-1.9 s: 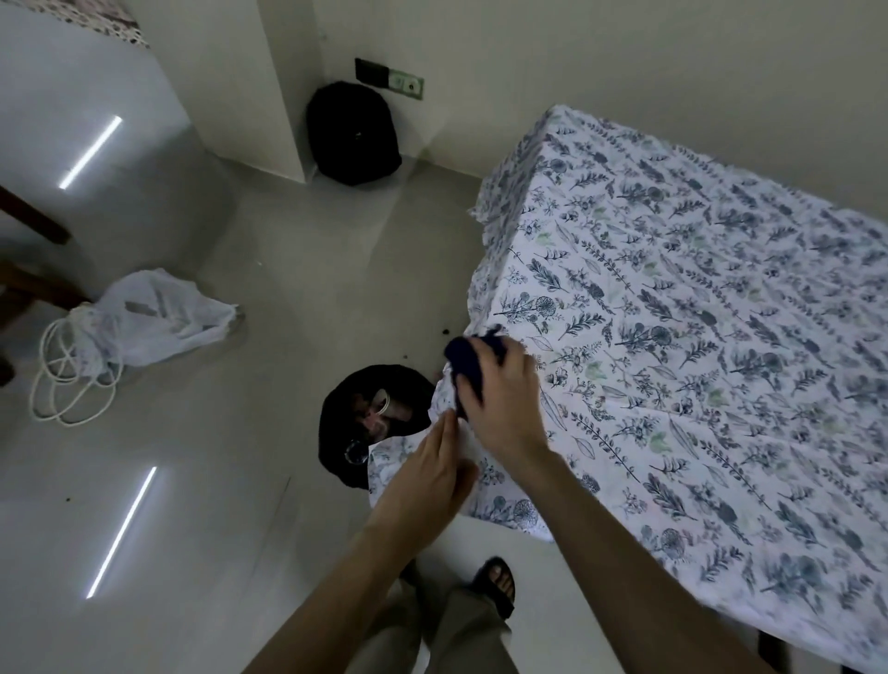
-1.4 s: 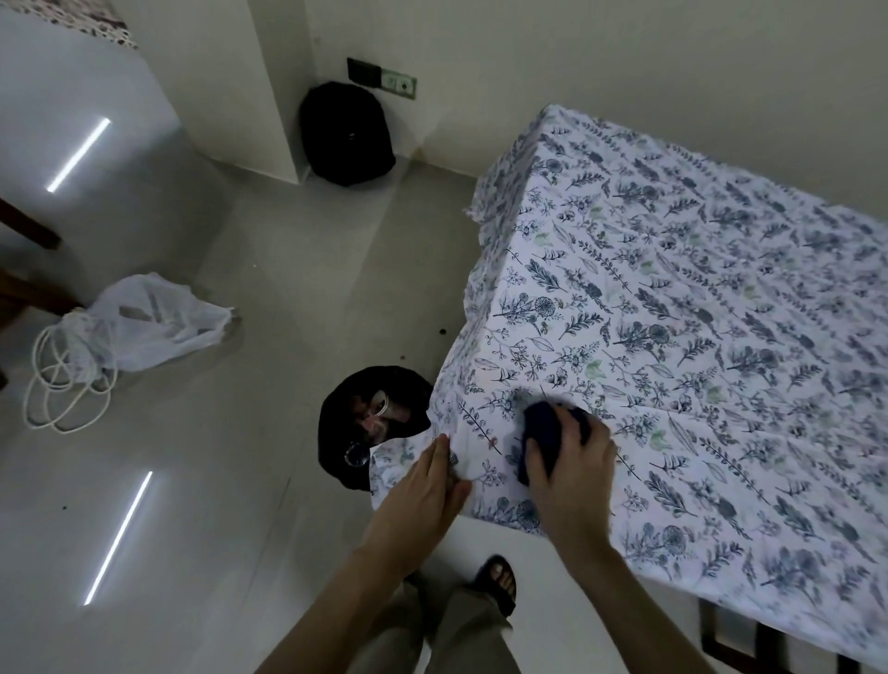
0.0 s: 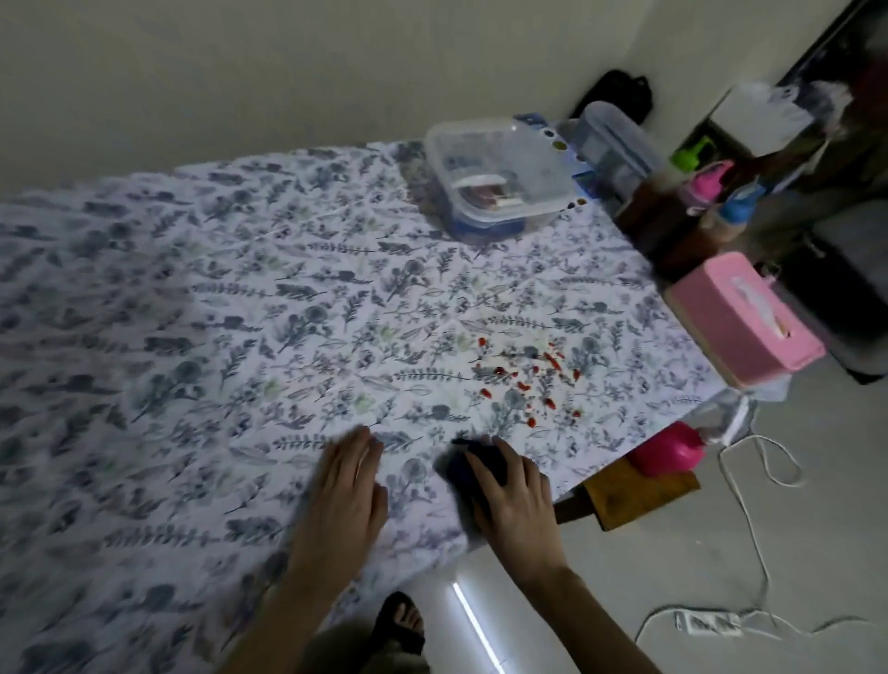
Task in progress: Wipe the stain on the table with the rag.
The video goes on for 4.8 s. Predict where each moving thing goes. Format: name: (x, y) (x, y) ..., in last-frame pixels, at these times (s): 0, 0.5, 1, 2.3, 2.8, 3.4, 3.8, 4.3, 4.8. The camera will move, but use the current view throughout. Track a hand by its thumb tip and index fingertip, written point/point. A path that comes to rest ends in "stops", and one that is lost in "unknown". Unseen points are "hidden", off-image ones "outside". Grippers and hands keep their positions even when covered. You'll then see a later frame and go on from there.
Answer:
dark blue rag: (480, 470) (595, 434) (636, 372) (490, 376) (596, 329) (449, 429) (567, 404) (584, 335) (470, 421)
left hand: (379, 485)/(374, 452) (421, 388)/(407, 363) (408, 384)/(396, 356) stops
right hand: (472, 494)/(471, 453) (585, 437)/(602, 410) (618, 363)/(642, 351) (485, 388)/(482, 357) (583, 330)/(596, 318) (442, 439)/(432, 414) (550, 421)/(556, 386) (562, 338)/(576, 324) (455, 438)/(455, 405)

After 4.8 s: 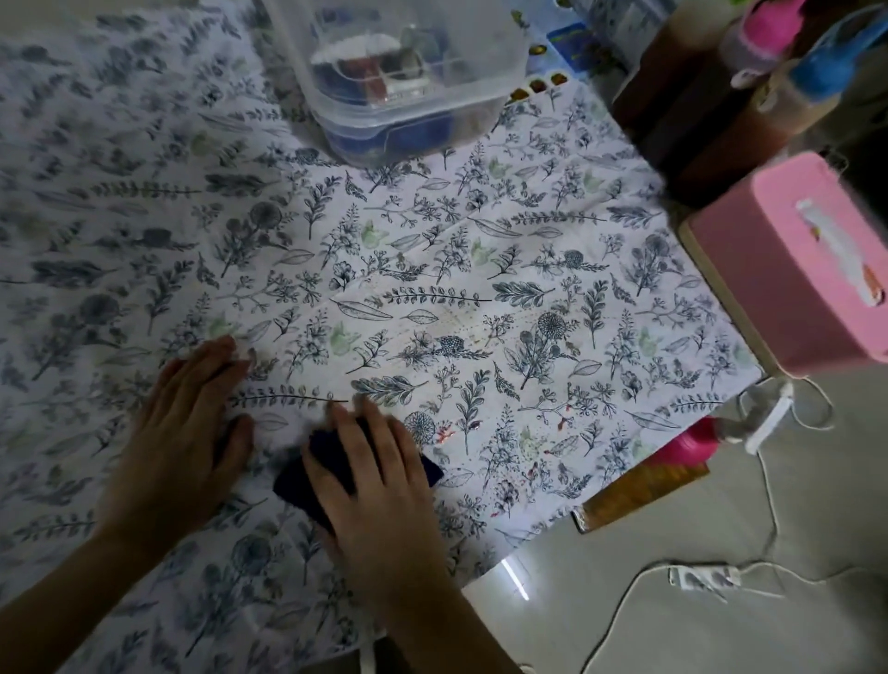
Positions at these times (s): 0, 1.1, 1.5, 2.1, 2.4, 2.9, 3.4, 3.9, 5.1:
dark blue rag: (347, 467) (355, 476) (624, 314) (361, 427) (598, 305) (358, 263) (574, 413) (460, 363) (556, 323)
right hand: (320, 498)/(323, 445) (335, 509)/(338, 445) (593, 318)/(624, 297) (358, 472)/(347, 408) (571, 318)/(595, 284) (325, 293)/(344, 254) (542, 431)/(555, 385) (422, 403)/(436, 348) (531, 327)/(552, 286)

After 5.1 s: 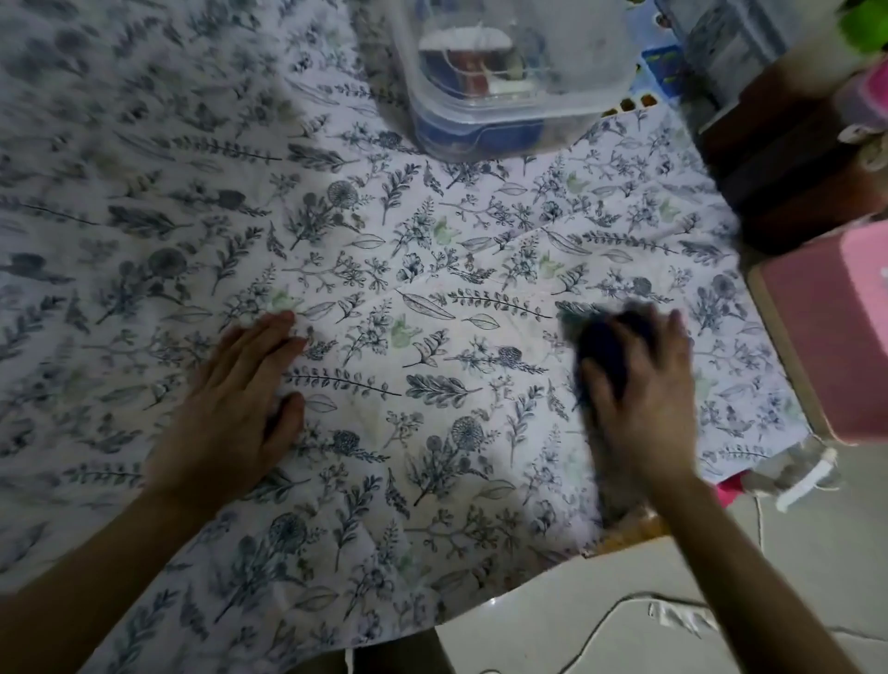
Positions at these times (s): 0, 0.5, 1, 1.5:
dark blue rag: (617, 350) (394, 312) (628, 390) (447, 312)
right hand: (591, 350)/(618, 312) (367, 336)/(376, 287) (607, 389)/(626, 355) (417, 324)/(428, 282)

